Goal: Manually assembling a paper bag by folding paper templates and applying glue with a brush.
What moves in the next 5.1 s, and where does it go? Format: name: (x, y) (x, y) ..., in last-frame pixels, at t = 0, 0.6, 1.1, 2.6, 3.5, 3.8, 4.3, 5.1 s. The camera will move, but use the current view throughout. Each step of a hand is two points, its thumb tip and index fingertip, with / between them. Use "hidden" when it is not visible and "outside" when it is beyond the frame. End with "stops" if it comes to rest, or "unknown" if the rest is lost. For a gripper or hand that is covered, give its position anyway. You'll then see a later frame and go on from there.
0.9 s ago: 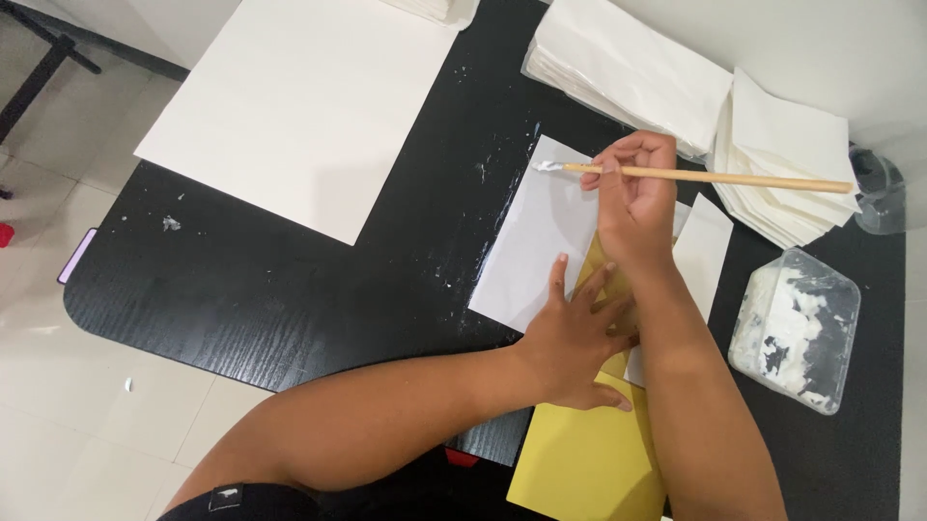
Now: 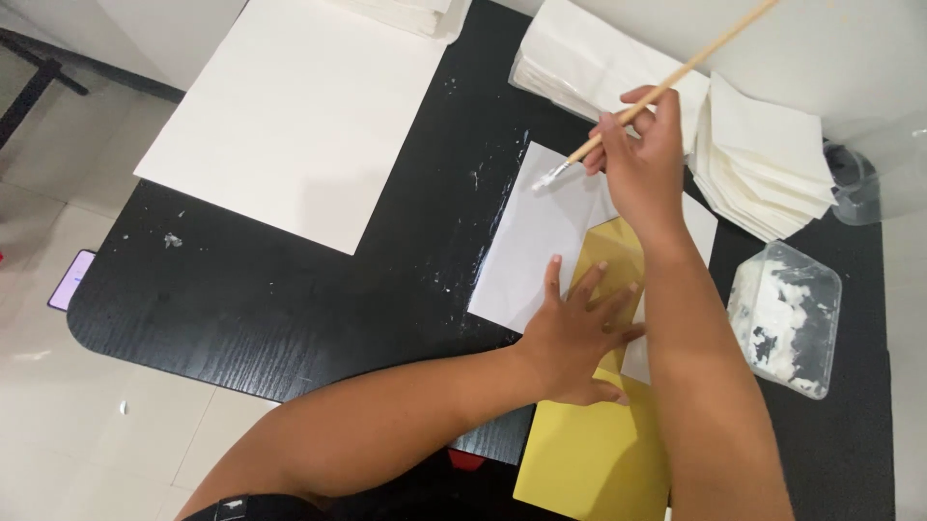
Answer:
wooden-handled glue brush: (659, 90) (636, 78) (675, 78) (670, 87) (673, 92) (692, 106) (692, 103) (641, 105)
left hand: (629, 401)/(645, 328) (630, 397)/(627, 324) (632, 398)/(629, 326) (631, 397)/(629, 329) (631, 398)/(628, 329) (631, 399)/(628, 329) (632, 398)/(627, 330) (625, 395)/(615, 337)
right hand: (606, 113)/(623, 107) (580, 101)/(599, 107) (594, 101)/(610, 103) (595, 114)/(606, 110) (600, 112)/(611, 109) (613, 107)/(625, 107) (608, 116)/(618, 114) (564, 153)/(571, 139)

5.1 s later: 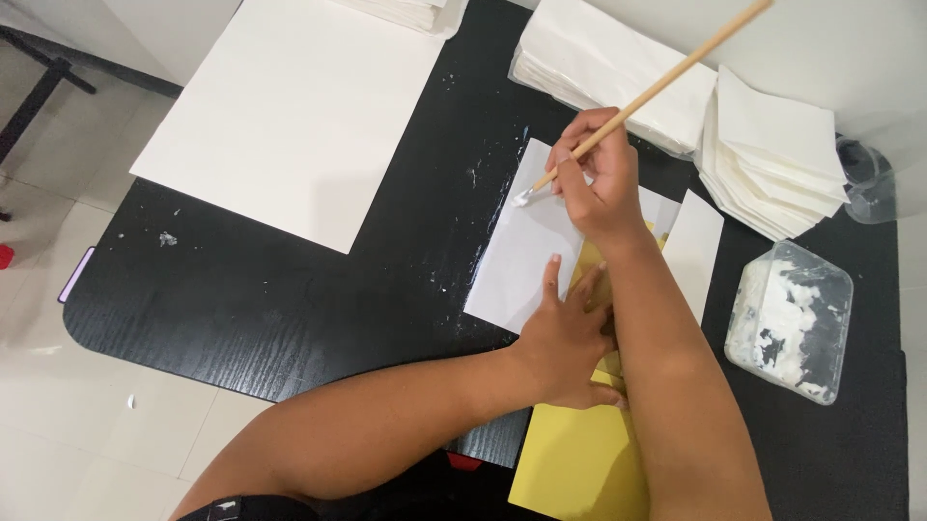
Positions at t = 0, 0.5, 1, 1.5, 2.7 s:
wooden-handled glue brush: (642, 100) (543, 124) (458, 177) (784, 85) (853, 291)
left hand: (624, 398)/(615, 338) (620, 394)/(599, 346) (622, 385)/(599, 358) (629, 409)/(649, 333) (636, 407)/(655, 330)
right hand: (562, 150)/(569, 135) (503, 203)/(497, 195) (451, 258)/(444, 257) (698, 93)/(723, 48) (843, 285)/outside

